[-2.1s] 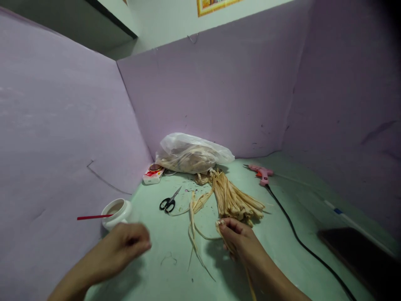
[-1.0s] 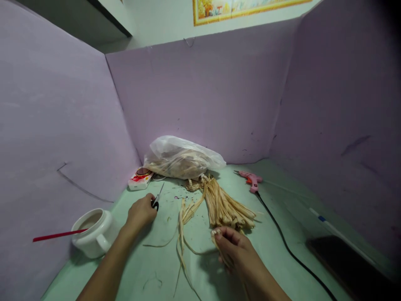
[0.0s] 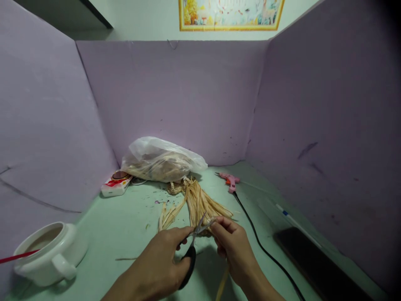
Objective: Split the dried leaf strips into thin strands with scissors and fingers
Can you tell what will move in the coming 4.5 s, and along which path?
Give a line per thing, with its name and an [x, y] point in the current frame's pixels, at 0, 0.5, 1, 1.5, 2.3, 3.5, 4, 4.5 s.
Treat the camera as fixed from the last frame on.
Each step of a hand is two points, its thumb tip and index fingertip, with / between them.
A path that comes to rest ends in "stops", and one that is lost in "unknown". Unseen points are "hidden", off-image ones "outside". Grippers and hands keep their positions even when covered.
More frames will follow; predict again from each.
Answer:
black-handled scissors: [192, 247] [194, 245] [196, 241] [195, 242] [133, 211] [122, 223] stops
dried leaf strip: [224, 276] [226, 274] [228, 270] [225, 277] [247, 269] [235, 229] [225, 265] [205, 275]
left hand: [190, 257]/[206, 241] [191, 260]/[204, 255] [190, 260]/[205, 247] [186, 264]/[201, 261] [126, 220]/[128, 220] [212, 245]/[214, 249] [191, 276]/[188, 287] [182, 273]/[179, 281]
right hand: [209, 221]/[211, 229] [206, 225]/[208, 235] [207, 226]/[208, 235] [206, 225]/[211, 237] [218, 223]/[222, 229] [233, 235]/[232, 237] [195, 265]/[202, 250] [216, 216]/[198, 230]

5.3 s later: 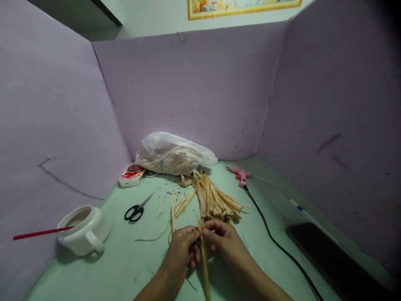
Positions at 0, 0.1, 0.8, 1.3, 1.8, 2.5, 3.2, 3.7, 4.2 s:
dried leaf strip: [204, 259] [204, 259] [206, 260] [201, 258] [202, 266] [212, 261] [180, 242] [167, 237] [174, 252]
left hand: [203, 229]/[203, 240] [204, 229]/[204, 239] [202, 230]/[198, 242] [201, 229]/[196, 240] [201, 233]/[199, 240] [196, 224]/[194, 233] [177, 207]/[174, 212] [161, 201]/[160, 204] [179, 220]/[179, 220]
right hand: [200, 230]/[203, 232] [202, 230]/[205, 234] [199, 232]/[206, 237] [203, 227]/[206, 233] [201, 233]/[205, 238] [212, 216]/[213, 222] [256, 286]/[249, 284] unknown

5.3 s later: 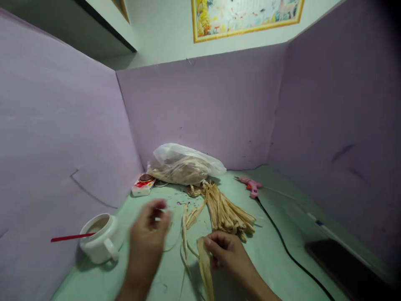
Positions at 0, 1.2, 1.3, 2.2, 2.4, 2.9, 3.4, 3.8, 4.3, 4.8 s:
dried leaf strip: [205, 266] [210, 273] [209, 277] [212, 278] [211, 278] [186, 251] [201, 260] [209, 274] [214, 277] [217, 274]
left hand: [165, 228]/[160, 216] [206, 244]/[203, 255] [205, 247]/[204, 257] [204, 242]/[203, 253] [203, 241]/[202, 251] [180, 225]/[180, 231] [202, 245]/[203, 248] [208, 251]/[207, 258] [206, 251]/[206, 258] [209, 247]/[207, 248]
right hand: [203, 240]/[207, 251] [204, 247]/[207, 250] [205, 249]/[207, 251] [204, 246]/[204, 248] [206, 245]/[209, 251] [263, 229]/[259, 242] [211, 237]/[216, 246] [203, 249]/[210, 256] [207, 250]/[211, 256] [208, 246]/[211, 251]

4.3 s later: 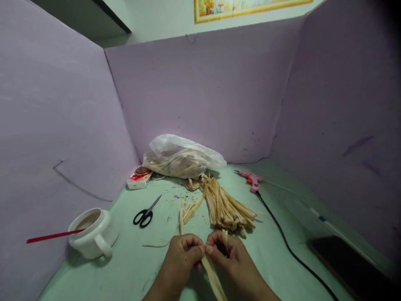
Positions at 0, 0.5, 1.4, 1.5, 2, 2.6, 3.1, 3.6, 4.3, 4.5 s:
dried leaf strip: [212, 276] [216, 272] [209, 281] [208, 284] [210, 282] [206, 233] [210, 280] [206, 278] [210, 285] [219, 262]
left hand: [204, 248]/[204, 254] [208, 244]/[205, 244] [205, 251]/[206, 261] [204, 253]/[206, 263] [203, 254]/[206, 262] [176, 219]/[174, 224] [201, 246]/[205, 241] [204, 250]/[207, 252] [204, 247]/[205, 257] [200, 239]/[199, 247]
right hand: [205, 247]/[210, 252] [206, 242]/[210, 247] [208, 250]/[205, 255] [208, 251]/[206, 256] [206, 248]/[209, 258] [252, 207]/[252, 213] [203, 252]/[206, 247] [205, 250]/[209, 253] [208, 245]/[210, 253] [216, 226]/[212, 239]

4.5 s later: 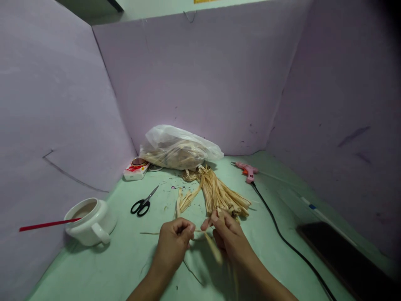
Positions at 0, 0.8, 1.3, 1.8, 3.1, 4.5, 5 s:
dried leaf strip: [213, 247] [241, 254] [212, 266] [223, 274] [200, 250] [164, 228] [164, 228]
dried leaf strip: [192, 196] [192, 196] [192, 196] [192, 196] [192, 196] [179, 164] [227, 247]
left hand: [195, 226]/[194, 234] [176, 214]/[175, 219] [198, 231]/[197, 241] [204, 231]/[200, 234] [208, 246]/[205, 251] [179, 157]/[179, 157] [218, 275]/[228, 277]
right hand: [211, 214]/[207, 226] [221, 210]/[220, 213] [203, 225]/[200, 236] [201, 229]/[199, 231] [195, 271]/[182, 246] [194, 264]/[188, 260] [214, 215]/[211, 214]

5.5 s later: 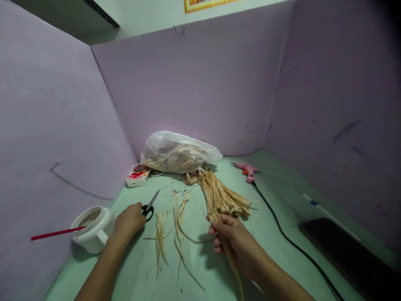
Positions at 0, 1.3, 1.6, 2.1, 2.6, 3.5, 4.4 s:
black-handled scissors: [149, 207] [191, 239] [197, 248] [198, 246] [189, 234] [149, 210] [150, 215]
dried leaf strip: [228, 249] [233, 257] [238, 271] [240, 274] [247, 280] [306, 276] outside
left hand: [138, 217]/[142, 214] [192, 248]/[196, 228] [192, 260]/[203, 233] [196, 264]/[215, 249] [188, 247]/[199, 237] [148, 218]/[148, 210] [149, 208]/[150, 204]
right hand: [210, 221]/[211, 222] [212, 216]/[212, 225] [207, 231]/[207, 241] [209, 229]/[214, 246] [207, 236]/[208, 248] [292, 282]/[292, 285] outside

